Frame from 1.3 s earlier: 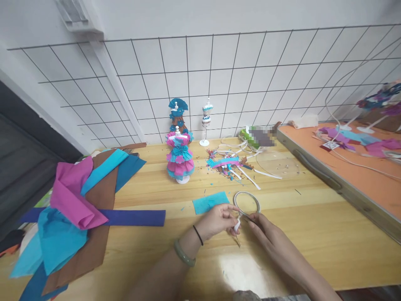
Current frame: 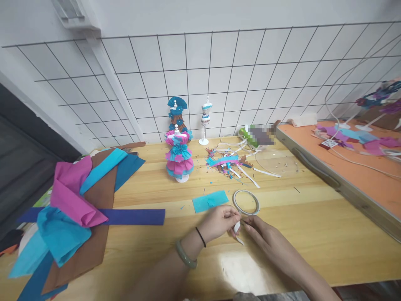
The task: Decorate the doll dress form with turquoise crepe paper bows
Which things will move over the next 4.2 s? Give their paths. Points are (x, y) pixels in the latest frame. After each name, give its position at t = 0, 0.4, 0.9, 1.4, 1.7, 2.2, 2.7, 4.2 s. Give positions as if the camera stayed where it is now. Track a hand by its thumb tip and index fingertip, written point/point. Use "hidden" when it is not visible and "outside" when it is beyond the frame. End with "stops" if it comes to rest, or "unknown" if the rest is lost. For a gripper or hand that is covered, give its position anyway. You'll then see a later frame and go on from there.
yellow and black thread snips: hidden hidden hidden hidden hidden (266, 218) (279, 210) (292, 223)
left hand: (245, 217)/(242, 220) (244, 216)/(241, 219) (245, 219)/(240, 221) (246, 219)/(241, 223) (245, 218)/(241, 222) (241, 213)/(237, 217) (229, 201)/(232, 206) (224, 197)/(232, 210)
right hand: (247, 226)/(242, 227) (244, 226)/(240, 229) (244, 226)/(241, 233) (244, 226)/(244, 238) (245, 227)/(246, 238) (262, 219)/(258, 217) (279, 211)/(278, 206) (233, 206)/(232, 207)

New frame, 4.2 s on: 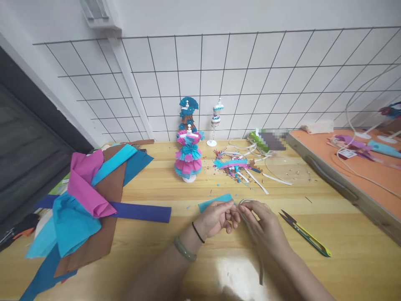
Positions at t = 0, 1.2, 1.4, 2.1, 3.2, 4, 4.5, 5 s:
left hand: (232, 200)/(241, 214) (225, 194)/(240, 213) (223, 193)/(240, 212) (218, 188)/(238, 203) (187, 180)/(185, 179) (190, 177)/(189, 177) unknown
right hand: (242, 210)/(240, 211) (236, 206)/(238, 210) (239, 203)/(237, 210) (240, 199)/(236, 203) (228, 198)/(227, 207) (197, 193)/(191, 177) stops

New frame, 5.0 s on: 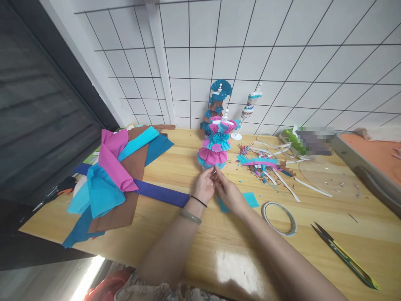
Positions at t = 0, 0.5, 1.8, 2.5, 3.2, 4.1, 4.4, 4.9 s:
small turquoise paper bow: (238, 203) (238, 203) (238, 203) (238, 203) (236, 203) (214, 169) stops
right hand: (218, 184)/(215, 165) (217, 185)/(215, 166) (218, 181)/(219, 164) (241, 178)/(237, 173) (240, 203)/(240, 207) (216, 168)/(217, 167) stops

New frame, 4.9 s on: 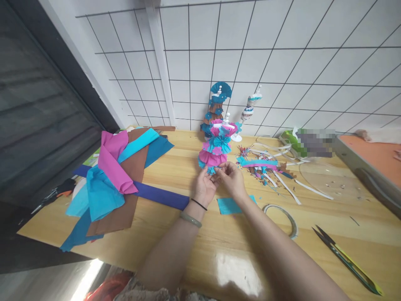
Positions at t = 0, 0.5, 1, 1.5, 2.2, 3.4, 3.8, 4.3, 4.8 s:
left hand: (207, 167)/(212, 167) (204, 166)/(212, 166) (217, 170)/(214, 169) (217, 169)/(214, 169) (221, 174)/(215, 170) (222, 173)/(216, 168) (220, 174)/(216, 169) (210, 169)/(208, 170) (207, 169)/(207, 170)
right hand: (215, 168)/(219, 167) (222, 168)/(224, 169) (248, 180)/(247, 184) (270, 199)/(265, 203) (277, 164)/(273, 168) (225, 116)/(224, 120) (225, 113)/(227, 118) (223, 113)/(227, 118) (224, 112)/(223, 115)

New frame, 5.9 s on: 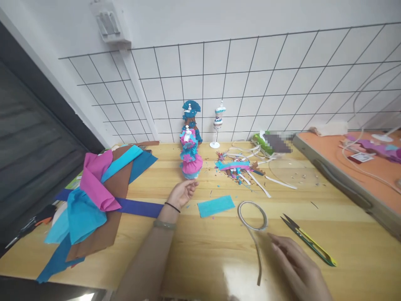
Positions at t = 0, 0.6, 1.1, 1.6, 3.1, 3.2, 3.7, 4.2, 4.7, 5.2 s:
roll of double-sided tape: (253, 216) (253, 216) (253, 216) (253, 216) (253, 216) (253, 216) (252, 215) (261, 211) (302, 207) (300, 203)
turquoise crepe paper rectangle: (216, 206) (216, 206) (216, 206) (216, 206) (204, 209) (199, 206) (193, 203) (195, 206) (199, 211) (189, 203)
left hand: (195, 181)/(195, 181) (200, 193)/(196, 213) (142, 203)/(135, 222) (113, 193)/(97, 181) (205, 202)/(206, 203) (202, 201)/(202, 200) (196, 198)/(198, 197) (198, 200)/(199, 198) (202, 205)/(203, 201) (192, 198)/(193, 192)
right hand: (274, 250)/(268, 242) (273, 252)/(284, 270) unknown

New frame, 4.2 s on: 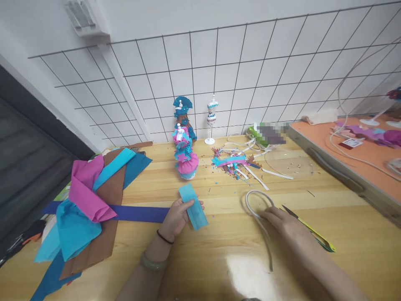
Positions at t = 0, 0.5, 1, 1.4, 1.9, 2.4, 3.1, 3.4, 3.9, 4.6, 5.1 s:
roll of double-sided tape: (260, 205) (300, 198) (298, 194) stops
turquoise crepe paper rectangle: (194, 207) (198, 211) (187, 204) (191, 205) (197, 210) (198, 210) (210, 199) stops
left hand: (197, 200)/(197, 198) (201, 205)/(202, 200) (190, 199)/(191, 193) (193, 200)/(194, 195) (201, 203)/(200, 203) (203, 204)/(202, 205) (213, 217)/(215, 213) (210, 214)/(214, 216) (211, 215)/(214, 218) (209, 213)/(212, 219) (208, 214)/(211, 217)
right hand: (270, 223)/(257, 217) (296, 202)/(292, 203) (219, 201)/(216, 197) (211, 189)/(208, 184) (238, 188)/(235, 185) (207, 222)/(198, 223) (215, 213)/(212, 217) (218, 212)/(215, 215) (218, 213)/(217, 218) stops

